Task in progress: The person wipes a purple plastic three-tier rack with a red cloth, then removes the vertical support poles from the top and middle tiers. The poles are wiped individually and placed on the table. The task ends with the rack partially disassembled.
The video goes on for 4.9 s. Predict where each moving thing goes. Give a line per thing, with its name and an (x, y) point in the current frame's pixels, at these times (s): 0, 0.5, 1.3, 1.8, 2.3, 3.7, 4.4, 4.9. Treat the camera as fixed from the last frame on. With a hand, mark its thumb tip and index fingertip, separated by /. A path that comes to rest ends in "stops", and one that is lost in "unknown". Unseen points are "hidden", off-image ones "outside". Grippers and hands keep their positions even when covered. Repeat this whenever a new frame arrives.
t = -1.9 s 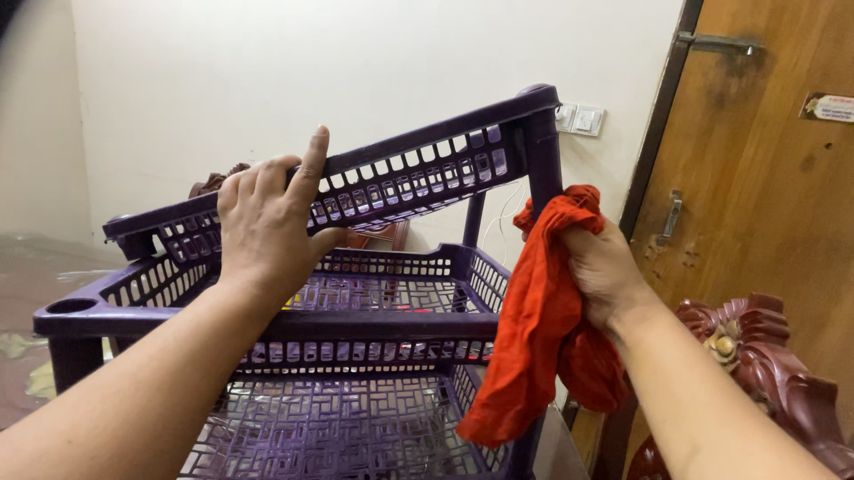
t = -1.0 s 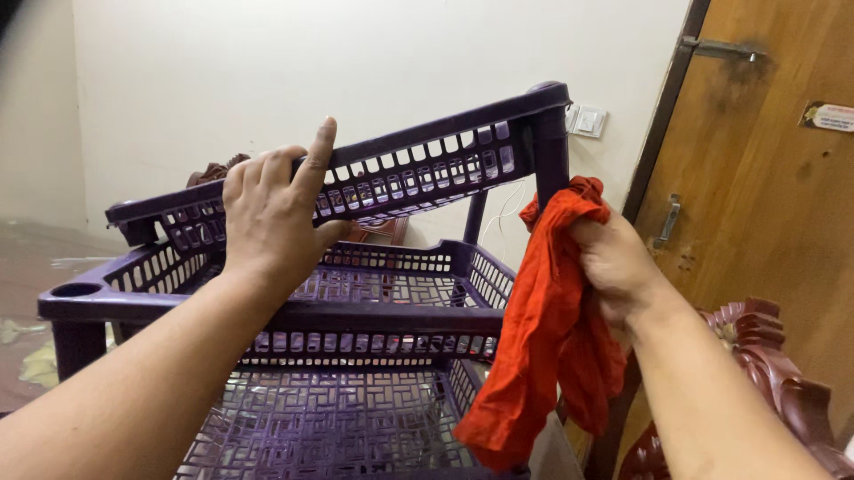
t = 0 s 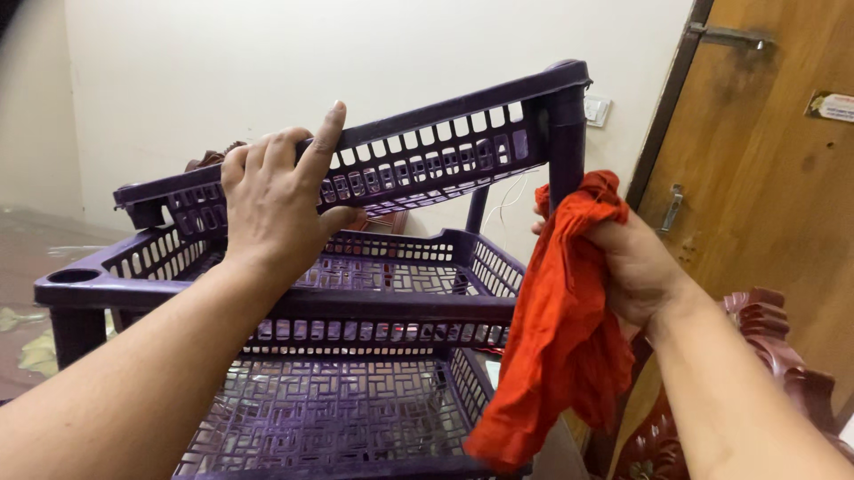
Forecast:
red cloth: (560, 320) (543, 313) (548, 306) (581, 339) (572, 382) (472, 391) (427, 406) (401, 396)
purple plastic support pole: (566, 187) (566, 188) (640, 179) (688, 214) (571, 287) (472, 247) (398, 239) (393, 232)
left hand: (358, 221)/(339, 109) (360, 219)/(340, 112) (359, 220)/(346, 116) (367, 224)/(339, 125) (448, 218)/(427, 196) (511, 240)/(492, 224) (384, 193)/(374, 185) (381, 179)/(370, 171)
right hand: (570, 211)/(550, 194) (553, 222)/(561, 193) (600, 201)/(647, 182) (654, 226)/(651, 221) (587, 293)/(551, 276) (477, 340)/(494, 285) (445, 340)/(455, 295) (425, 327)/(440, 278)

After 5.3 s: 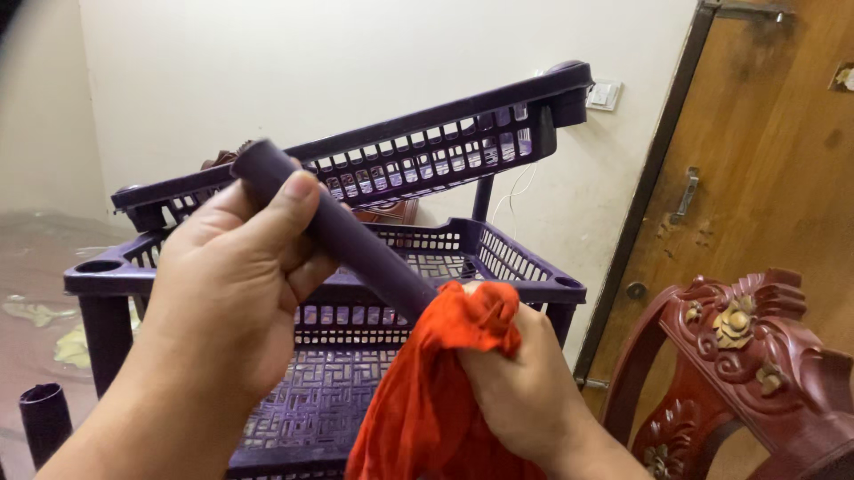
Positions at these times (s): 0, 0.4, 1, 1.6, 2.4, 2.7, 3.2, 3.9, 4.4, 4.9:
red cloth: (430, 393) (416, 404) (426, 345) (435, 348) (437, 367) (463, 357) (476, 320) (460, 366) (454, 329) (309, 324)
purple plastic support pole: (358, 247) (337, 276) (357, 355) (356, 345) (394, 320) (400, 305) (393, 329) (397, 337) (350, 358) (309, 365)
left hand: (295, 171)/(311, 182) (282, 203)/(301, 200) (356, 251)/(387, 246) (358, 242)/(393, 304) (418, 312)/(428, 272) (411, 315)/(407, 257) (407, 293)/(419, 241) (445, 305)/(453, 301) (318, 235)/(395, 300) (276, 231)/(339, 292)
right hand: (448, 317)/(437, 327) (425, 335)/(395, 354) (442, 217)/(429, 215) (459, 212)/(421, 223) (421, 235)/(437, 220) (488, 223)/(467, 227) (520, 217)/(492, 193) (447, 209)/(465, 202) (463, 168)/(477, 172) (303, 330)/(284, 296)

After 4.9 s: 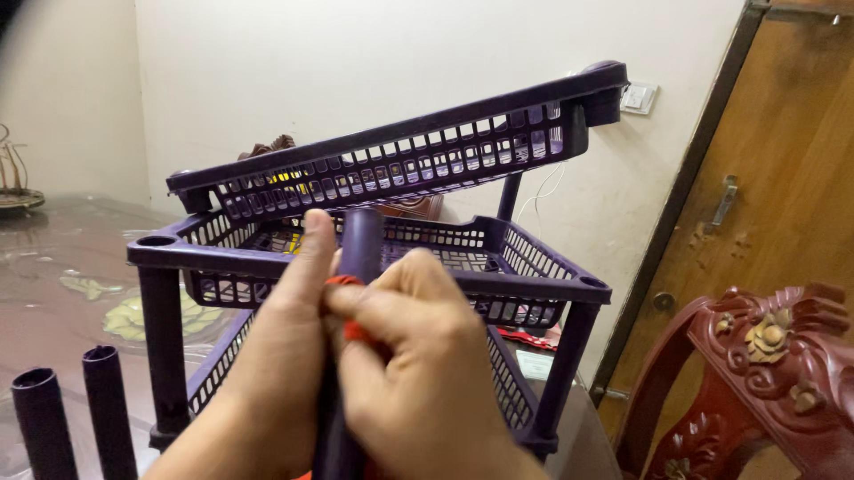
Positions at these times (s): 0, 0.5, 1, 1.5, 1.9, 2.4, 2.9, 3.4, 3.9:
red cloth: (350, 313) (332, 274) (422, 320) (337, 359) (395, 377) (377, 379) (437, 277) (350, 351) (419, 347)
purple plastic support pole: (344, 353) (321, 348) (354, 321) (293, 171) (327, 191) (305, 185) (347, 256) (281, 149) (307, 211)
left hand: (321, 222)/(376, 285) (301, 212)/(362, 252) (344, 171)/(385, 237) (205, 89)/(275, 110) (234, 98)/(305, 108) (206, 94)/(279, 105) (327, 125)/(334, 166) (220, 57)/(277, 118) (229, 63)/(281, 132)
right hand: (343, 319)/(328, 285) (329, 305)/(328, 243) (411, 145)/(388, 130) (328, 241)/(312, 182) (388, 217)/(355, 219) (412, 255)/(373, 280) (484, 178)/(450, 175) (367, 262)/(363, 203) (479, 248)/(435, 255)

